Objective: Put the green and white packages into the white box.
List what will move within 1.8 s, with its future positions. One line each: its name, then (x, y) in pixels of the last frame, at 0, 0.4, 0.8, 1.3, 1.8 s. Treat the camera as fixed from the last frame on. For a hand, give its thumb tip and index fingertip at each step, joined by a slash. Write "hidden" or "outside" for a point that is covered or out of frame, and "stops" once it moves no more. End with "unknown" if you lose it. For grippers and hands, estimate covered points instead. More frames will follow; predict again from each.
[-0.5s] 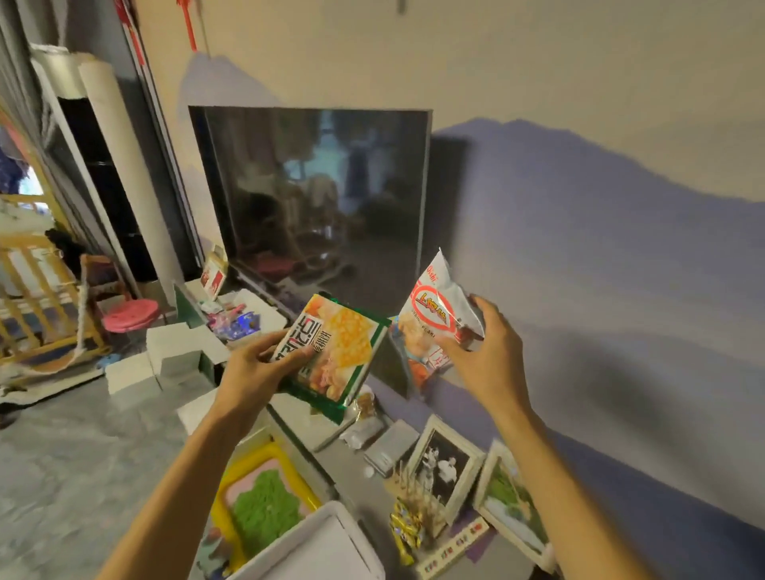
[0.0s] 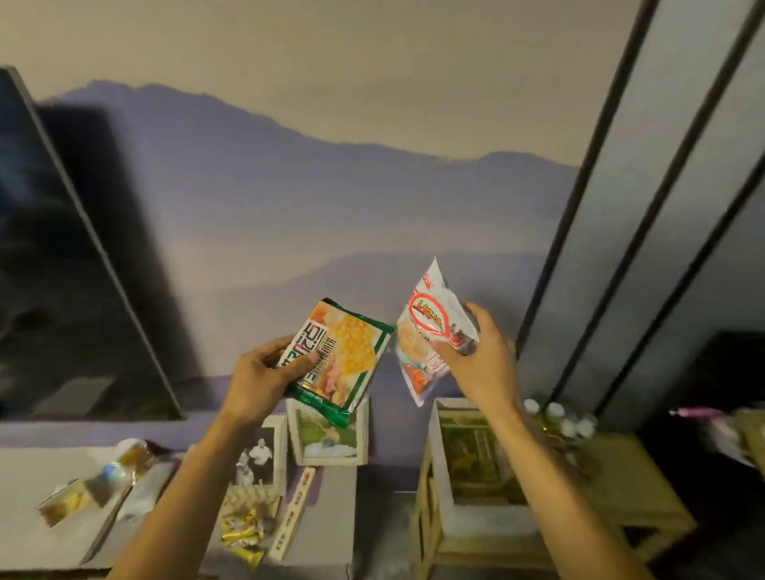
green snack package: (336, 359) (474, 365) (479, 403) (471, 447) (476, 454)
white snack bag with red logo: (432, 329) (566, 364) (543, 399) (522, 435) (524, 436)
left hand: (314, 358)/(310, 339) (456, 356)/(449, 343) (469, 399)/(457, 392) (464, 445)/(448, 440) (474, 449)/(452, 455)
right hand: (436, 337)/(463, 304) (575, 370)/(605, 347) (548, 400)/(570, 387) (521, 441)/(544, 430) (524, 448)/(546, 437)

